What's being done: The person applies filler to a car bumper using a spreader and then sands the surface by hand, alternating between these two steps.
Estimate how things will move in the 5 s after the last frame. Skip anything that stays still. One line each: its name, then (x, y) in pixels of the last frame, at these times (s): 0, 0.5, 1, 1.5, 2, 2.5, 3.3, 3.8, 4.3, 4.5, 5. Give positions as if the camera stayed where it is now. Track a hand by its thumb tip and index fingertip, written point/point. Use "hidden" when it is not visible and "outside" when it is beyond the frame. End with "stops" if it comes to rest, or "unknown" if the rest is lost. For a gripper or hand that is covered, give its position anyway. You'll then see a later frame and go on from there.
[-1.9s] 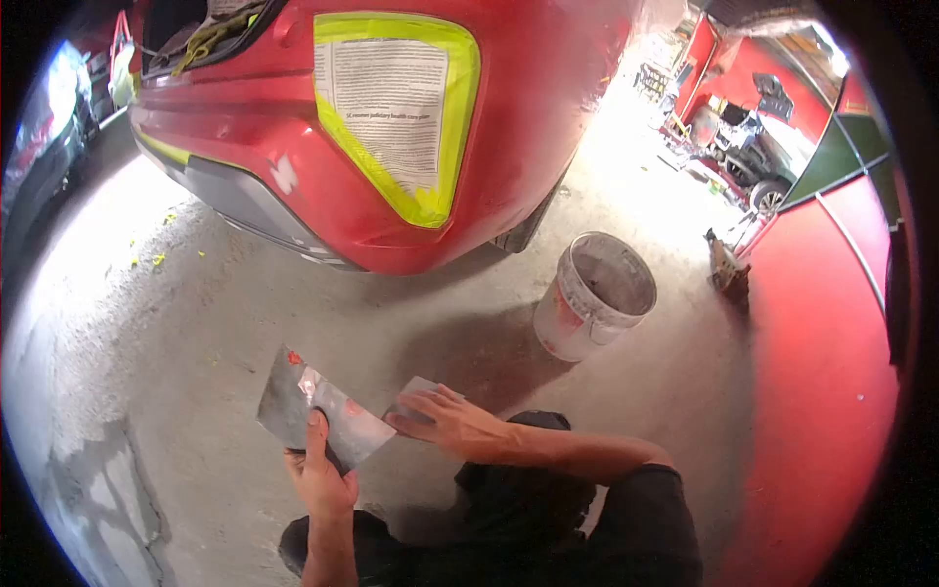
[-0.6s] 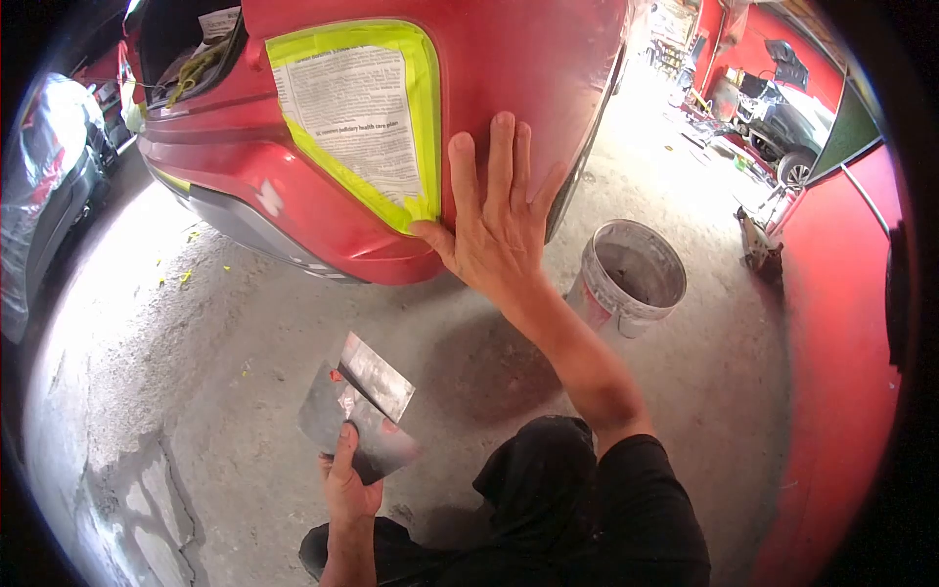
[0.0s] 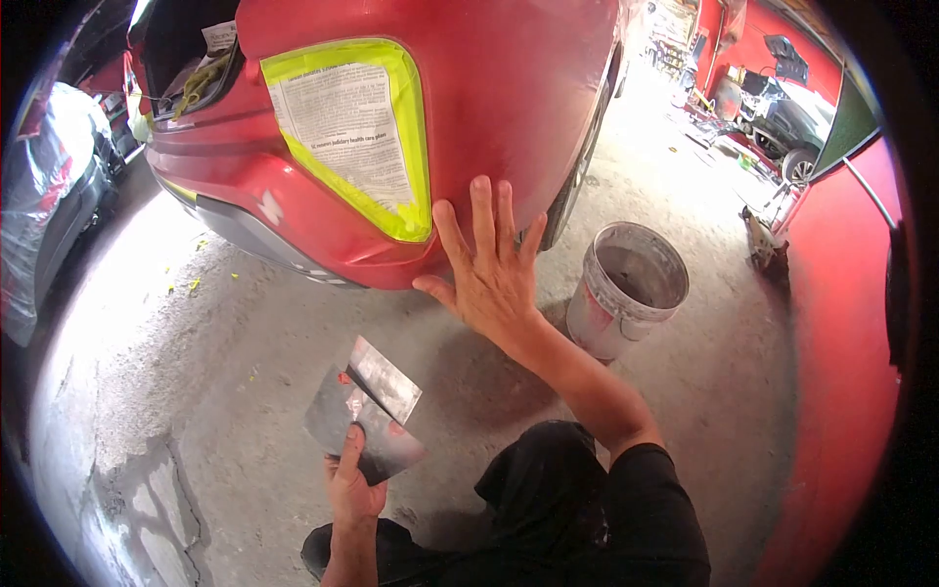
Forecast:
metal mixing plate with pink filler and red hardener: (358, 423) (362, 418) (390, 417) (373, 366) (288, 402) (305, 389) (318, 393) (338, 384) (335, 378) stops
thin rectangular metal filler spreader: (384, 380) (389, 375) (422, 369) (556, 304) (505, 328) (434, 358) (522, 276) (497, 139) stops
left hand: (352, 432)/(351, 410) (358, 427)/(355, 404) (385, 420)/(382, 399) (404, 407)/(372, 363) (285, 401)/(305, 378) (311, 400)/(306, 390) (311, 403)/(317, 391) (332, 398)/(333, 379) stops
right hand: (417, 281)/(443, 197) (408, 249)/(441, 156) (459, 379)/(433, 364) (570, 335)/(557, 315) (474, 378)/(443, 363) (458, 399)/(411, 384) (521, 336)/(483, 313) (516, 207)/(457, 193) (520, 198)/(462, 187) (512, 202)/(451, 194) (517, 202)/(457, 194)

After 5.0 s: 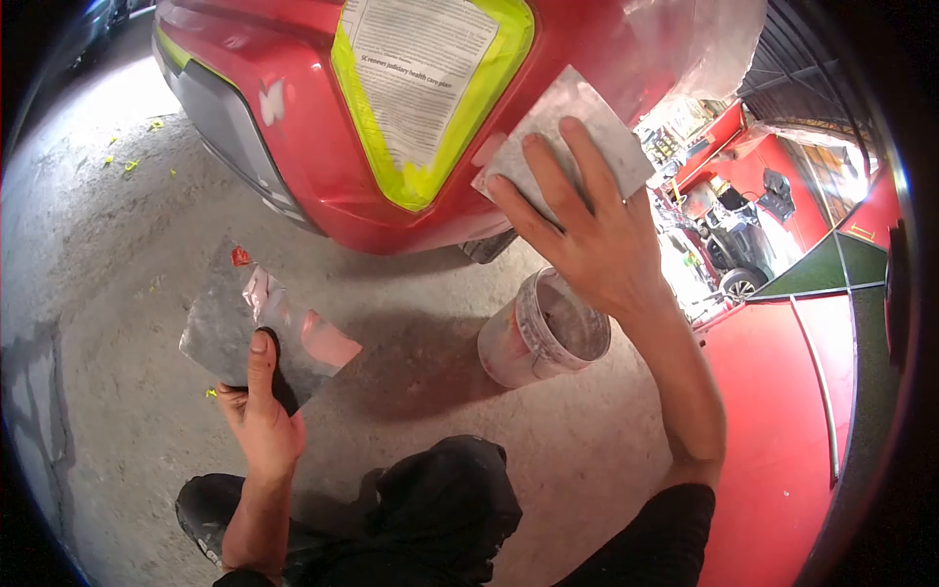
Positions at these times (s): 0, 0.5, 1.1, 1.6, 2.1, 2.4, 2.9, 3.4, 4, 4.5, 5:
thin rectangular metal filler spreader: (563, 151) (549, 137) (548, 141) (556, 139) (559, 149) (553, 144) (549, 137) (553, 149) (565, 164) (551, 137) (568, 158)
left hand: (254, 346)/(257, 321) (258, 346)/(263, 322) (259, 344)/(261, 317) (265, 345)/(268, 320) (263, 349)/(266, 327) (262, 346)/(266, 326) (260, 348)/(266, 333) (264, 350)/(273, 336) (263, 352)/(265, 331) (260, 351)/(263, 334) (254, 353)/(254, 332)
right hand: (545, 216)/(498, 181) (530, 199)/(482, 163) (527, 206)/(482, 173) (536, 203)/(490, 170) (538, 213)/(493, 175) (531, 206)/(503, 169) (526, 204)/(492, 163) (534, 213)/(489, 173) (544, 220)/(504, 185) (530, 201)/(483, 162) (544, 211)/(514, 177)

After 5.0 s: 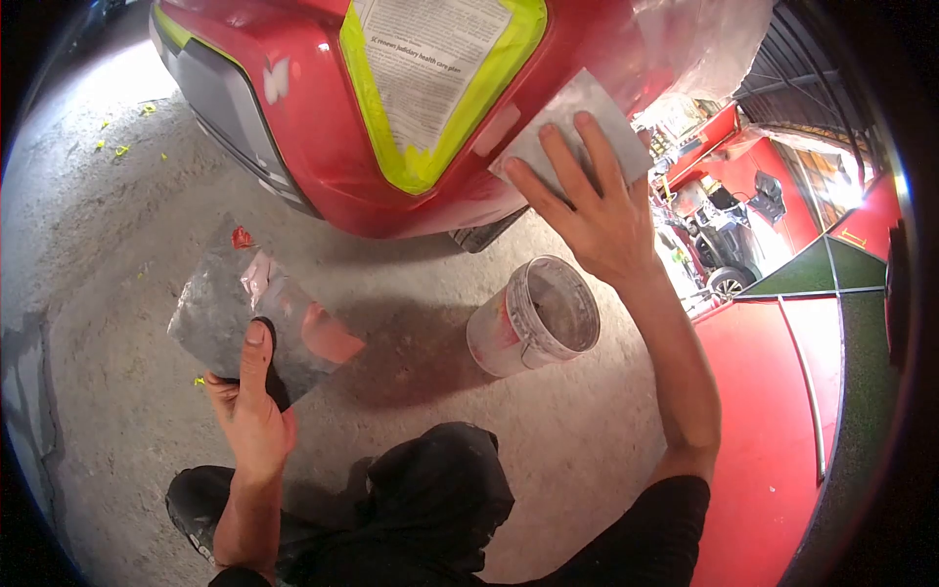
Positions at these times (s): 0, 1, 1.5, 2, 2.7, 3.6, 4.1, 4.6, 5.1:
thin rectangular metal filler spreader: (572, 147) (563, 145) (560, 134) (553, 133) (583, 163) (548, 181) (503, 288) (392, 315) (393, 381)
left hand: (251, 336)/(250, 314) (242, 342)/(246, 322) (250, 338)/(254, 323) (250, 341)/(257, 325) (243, 338)/(252, 324) (249, 342)/(258, 326) (258, 331)/(264, 317) (275, 341)/(282, 341) (272, 341)/(281, 324)
right hand: (546, 198)/(518, 163) (544, 201)/(504, 167) (547, 177)/(512, 150) (532, 191)/(498, 151) (557, 210)/(528, 173) (551, 226)/(518, 180) (500, 337)/(483, 267) (414, 370)/(372, 321) (399, 422)/(363, 350)

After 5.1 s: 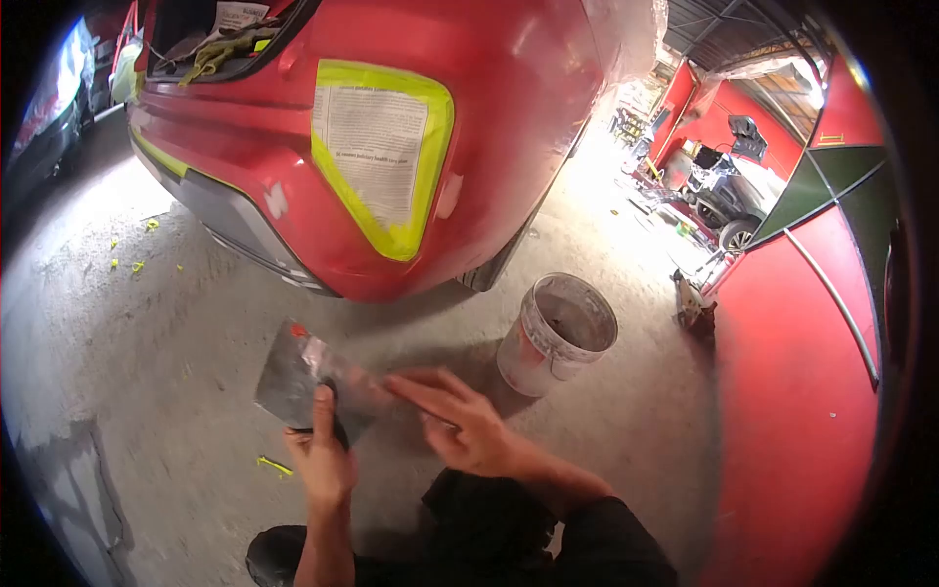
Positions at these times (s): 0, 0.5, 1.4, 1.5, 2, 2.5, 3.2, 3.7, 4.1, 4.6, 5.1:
metal mixing plate with pink filler and red hardener: (314, 383) (271, 391) (237, 390) (236, 402) (222, 468) (234, 460) stops
thin rectangular metal filler spreader: (418, 402) (401, 388) (446, 395) (464, 379) (461, 346) (444, 323) (449, 314) (441, 315) (447, 314) (455, 306) (449, 310)
left hand: (324, 394)/(327, 382) (281, 395)/(287, 397) (233, 391)/(235, 387) (236, 405)/(236, 401) (229, 468)/(222, 472) (239, 464)/(232, 465) (252, 459)/(243, 461) stops
right hand: (432, 435)/(389, 382) (417, 421)/(377, 397) (459, 396)/(445, 379) (479, 375)/(469, 362) (477, 342)/(466, 338) (457, 321)/(446, 306) (460, 308)/(450, 287) (452, 313)/(443, 294) (457, 310)/(449, 295) (466, 298)/(458, 282) (459, 306)/(450, 292)

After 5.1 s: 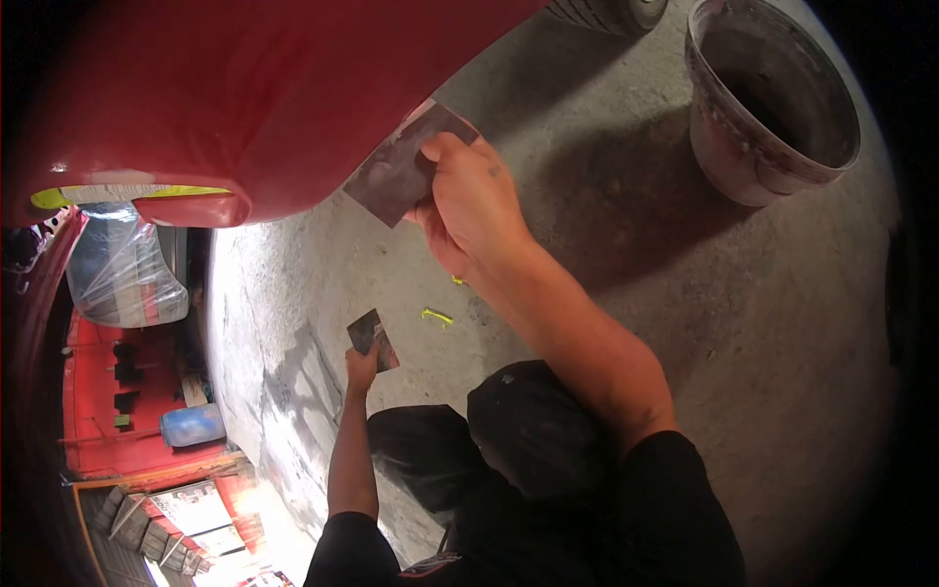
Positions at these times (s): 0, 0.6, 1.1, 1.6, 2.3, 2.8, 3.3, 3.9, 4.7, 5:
thin rectangular metal filler spreader: (409, 161) (414, 165) (416, 164) (407, 166) (418, 174) (403, 165) (377, 155) (386, 182) (399, 183) (398, 182)
right hand: (425, 142)/(408, 122) (434, 148)/(420, 136) (430, 143)/(416, 137) (425, 147)/(416, 140) (435, 152)/(429, 153) (423, 143)/(411, 138) (393, 121)/(373, 118) (426, 199)/(369, 124) (432, 194)/(399, 100) (427, 197)/(405, 97)

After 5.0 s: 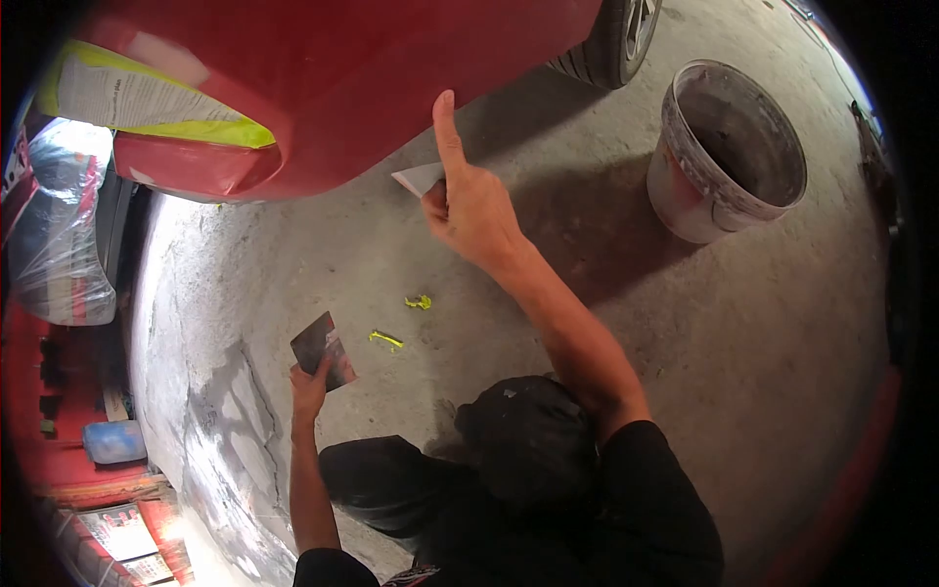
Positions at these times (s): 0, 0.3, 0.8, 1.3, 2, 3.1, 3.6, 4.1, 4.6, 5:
metal mixing plate with pink filler and red hardener: (323, 352) (323, 352) (318, 356) (315, 359) (315, 359) (267, 353) (240, 380) (227, 411) (222, 404) (225, 398)
thin rectangular metal filler spreader: (421, 181) (420, 194) (384, 235) (408, 194) (425, 189) (301, 324) (262, 371) (236, 397) (257, 299) hidden
left hand: (328, 358)/(324, 358) (328, 358)/(323, 359) (323, 362)/(321, 363) (320, 363)/(319, 367) (320, 364)/(320, 370) (267, 358)/(268, 342) (249, 397)/(271, 401) (223, 415)/(233, 406) (225, 415)/(230, 400) (219, 403)/(226, 389)
right hand: (439, 202)/(455, 99) (445, 205)/(467, 106) (406, 219)/(443, 110) (431, 208)/(438, 100) (450, 198)/(438, 104) (332, 331)/(301, 319) (290, 387)/(271, 389) (243, 404)/(222, 384) (270, 316)/(247, 288) (178, 480)/(160, 454)

